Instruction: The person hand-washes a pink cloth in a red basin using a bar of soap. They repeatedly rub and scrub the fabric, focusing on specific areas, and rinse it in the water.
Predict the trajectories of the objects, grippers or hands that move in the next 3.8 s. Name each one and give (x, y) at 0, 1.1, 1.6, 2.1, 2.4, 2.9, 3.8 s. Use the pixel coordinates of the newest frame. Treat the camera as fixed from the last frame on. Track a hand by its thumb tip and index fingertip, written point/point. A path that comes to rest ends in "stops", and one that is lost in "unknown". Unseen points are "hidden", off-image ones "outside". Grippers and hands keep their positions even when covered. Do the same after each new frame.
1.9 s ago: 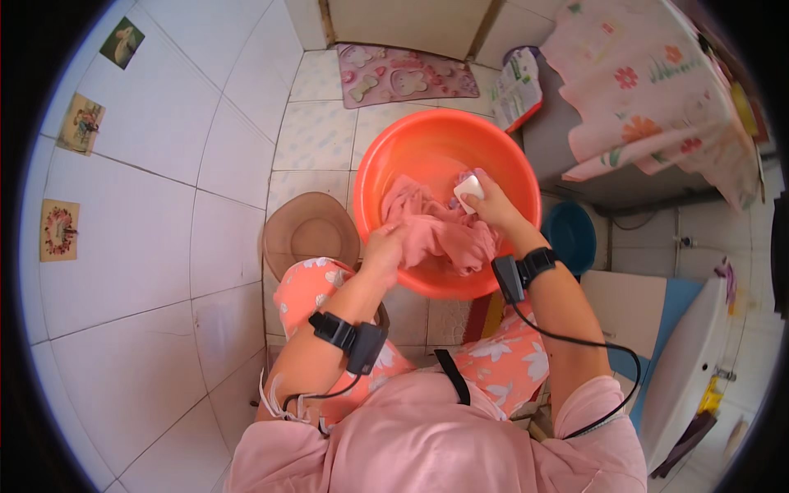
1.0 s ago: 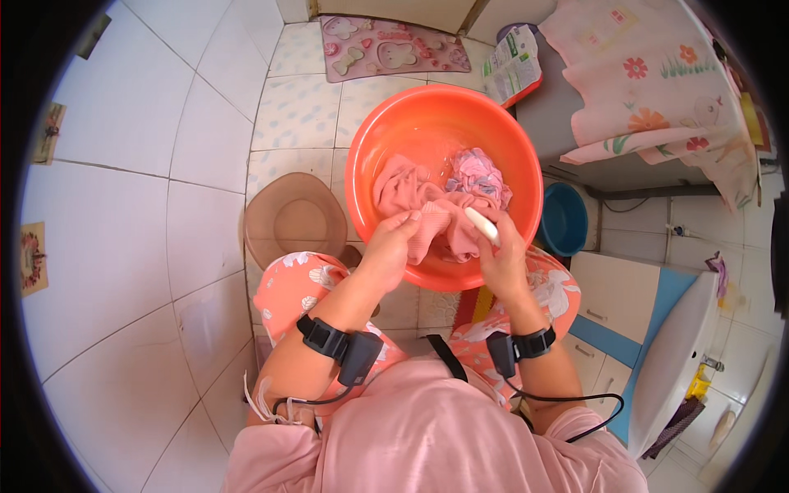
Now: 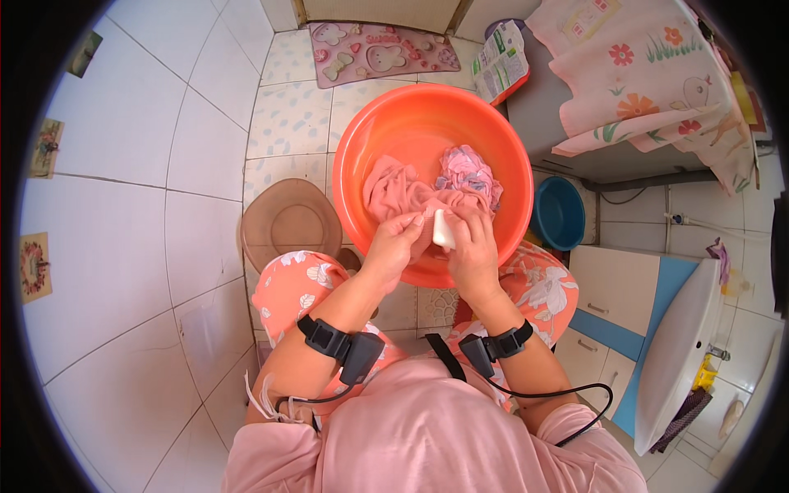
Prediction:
pink cloth: (419, 203) (430, 221) (423, 232) (419, 212) (417, 193) (423, 208) (448, 213)
white soap bar: (443, 229) (484, 187) stops
left hand: (420, 217)/(435, 221) (424, 220)/(438, 224) (416, 238)/(428, 239) (407, 179)/(420, 184) (403, 192)/(415, 197) (389, 204)/(404, 209) (427, 169)/(432, 187)
right hand: (454, 238)/(451, 216) (467, 234)/(471, 210) (441, 243)/(437, 235) (439, 211)/(434, 208) (426, 209)/(431, 210) (411, 250)/(413, 242) (466, 181)/(457, 185)

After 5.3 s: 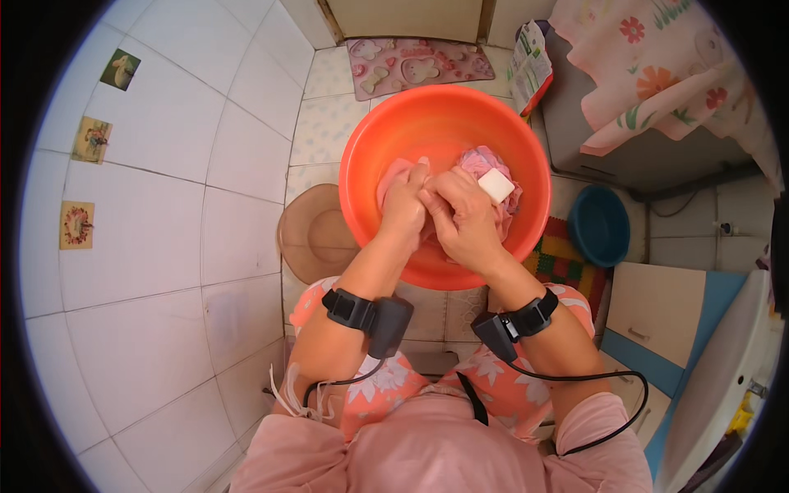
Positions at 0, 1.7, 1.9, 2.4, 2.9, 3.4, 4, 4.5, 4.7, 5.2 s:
white soap bar: (496, 186) (493, 183) (491, 180) (477, 164) (457, 165) (453, 164) (449, 164) (440, 170) (440, 170) (506, 139)
left hand: (425, 160)/(434, 182) (398, 174)/(400, 180) (403, 181)/(401, 187) (407, 171)/(420, 173) (419, 173)/(430, 179) (419, 179)/(430, 189) (422, 177)/(432, 177) (420, 176)/(433, 176) (419, 177)/(432, 177) (412, 171)/(424, 173)
right hand: (438, 187)/(442, 186) (493, 186)/(502, 165) (488, 189)/(495, 167) (487, 176)/(474, 142) (468, 185)/(451, 145) (465, 181)/(454, 141) (461, 175)/(447, 139) (457, 177)/(445, 143) (456, 179)/(443, 143) (512, 155)/(508, 114)

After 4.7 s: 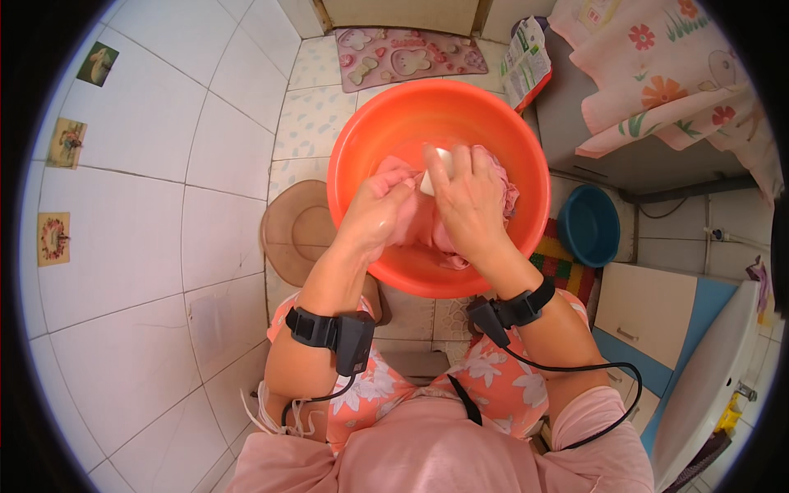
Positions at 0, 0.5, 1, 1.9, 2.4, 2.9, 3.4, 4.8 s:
pink cloth: (422, 216) (433, 213) (437, 217) (429, 215) (432, 207) (429, 208) (434, 203) (436, 207)
white soap bar: (435, 173) (506, 141) (492, 180) (487, 175) stops
left hand: (413, 179)/(427, 180) (406, 173)/(418, 175) (399, 183)/(394, 176) (415, 178)/(423, 181) (404, 167)/(410, 166) (407, 163)/(408, 167) (409, 181)/(413, 185) (418, 160)/(435, 175)
right hand: (452, 182)/(440, 144) (511, 158)/(510, 116) (498, 194)/(498, 160) (437, 184)/(434, 181) (458, 169)/(457, 172) (452, 178)/(451, 182) (464, 155)/(458, 158) (449, 167)/(431, 173)

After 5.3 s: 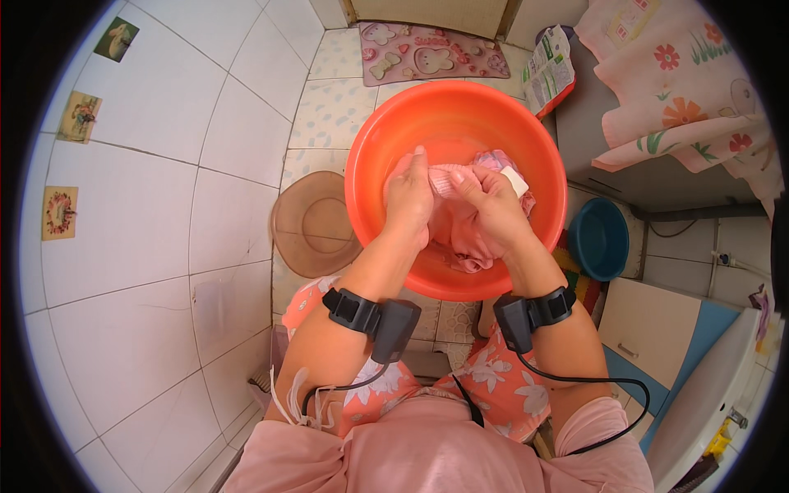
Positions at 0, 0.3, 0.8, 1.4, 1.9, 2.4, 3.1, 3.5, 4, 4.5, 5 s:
pink cloth: (451, 210) (440, 196) (439, 198) (436, 199) (443, 202) (452, 207) (441, 201) (437, 199) (446, 205) (456, 203) (447, 202)
left hand: (415, 150)/(438, 164) (420, 158)/(442, 170) (433, 171)/(445, 176) (429, 166)/(441, 175) (424, 162)/(439, 175) (420, 156)/(442, 165) (432, 174)/(447, 176) (432, 172)/(442, 177) (422, 155)/(447, 165) (431, 148)/(452, 169) (427, 161)/(447, 171)
right hand: (455, 172)/(443, 179) (441, 182)/(443, 188) (441, 185)/(450, 193) (440, 186)/(451, 198) (442, 181)/(445, 196) (456, 166)/(443, 173) (438, 189)/(448, 192) (435, 189)/(447, 199) (452, 171)/(444, 171) (473, 160)/(450, 160) (440, 187)/(456, 198)

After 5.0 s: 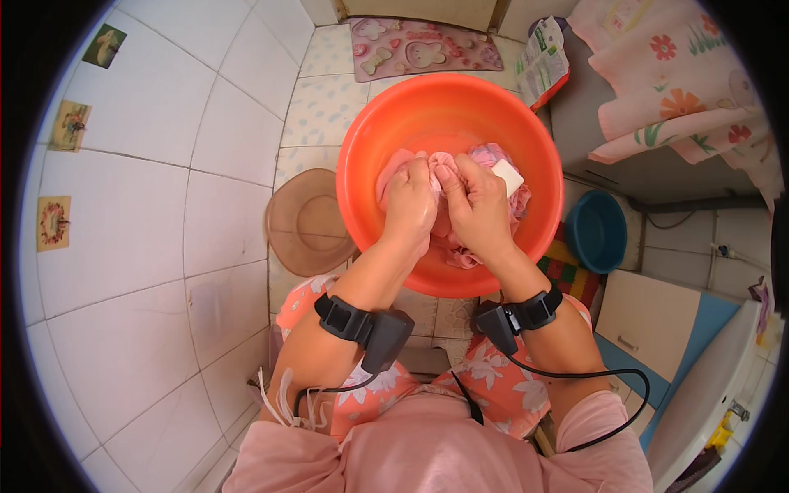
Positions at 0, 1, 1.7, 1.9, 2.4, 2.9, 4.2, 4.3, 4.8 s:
left hand: (420, 156)/(441, 166) (421, 150)/(446, 170) (416, 141)/(442, 169) (414, 134)/(445, 164) (445, 177)/(448, 190) (431, 154)/(436, 172) (428, 155)/(445, 170) (426, 153)/(445, 167) (421, 156)/(442, 166)
right hand: (434, 183)/(450, 194) (438, 175)/(450, 187) (460, 155)/(457, 164) (472, 147)/(458, 158) (478, 146)/(464, 159) (476, 148)/(459, 160) (442, 171)/(451, 184) stops

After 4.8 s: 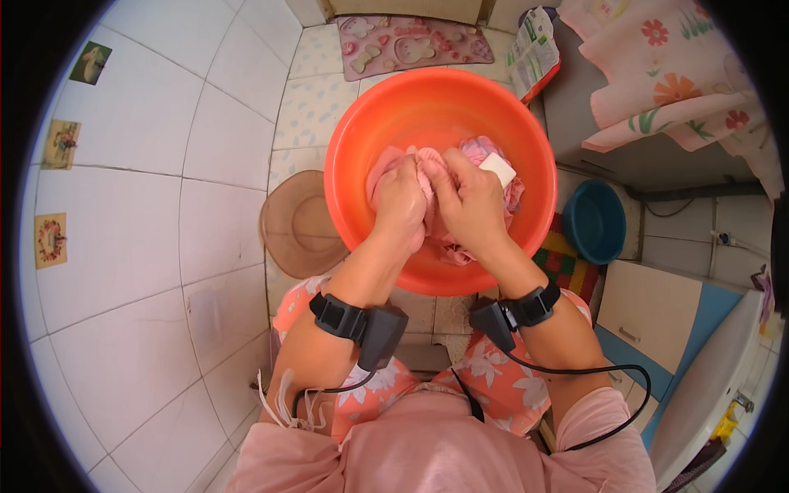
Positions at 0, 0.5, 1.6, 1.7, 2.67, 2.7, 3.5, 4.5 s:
pink cloth: (429, 191) (419, 178) (435, 195) (425, 187) (427, 195) (422, 189) (424, 190) (430, 199)
left hand: (409, 154)/(431, 163) (406, 149)/(429, 165) (405, 134)/(421, 153) (404, 143)/(421, 157) (412, 156)/(428, 155) (410, 157)/(427, 156) (411, 145)/(428, 163) (408, 138)/(422, 161)
right hand: (426, 170)/(443, 184) (423, 174)/(437, 187) (441, 167)/(432, 168) (423, 175)/(425, 173) (418, 184)/(431, 187) (418, 183)/(431, 187) (422, 174)/(434, 185) (441, 167)/(429, 168)

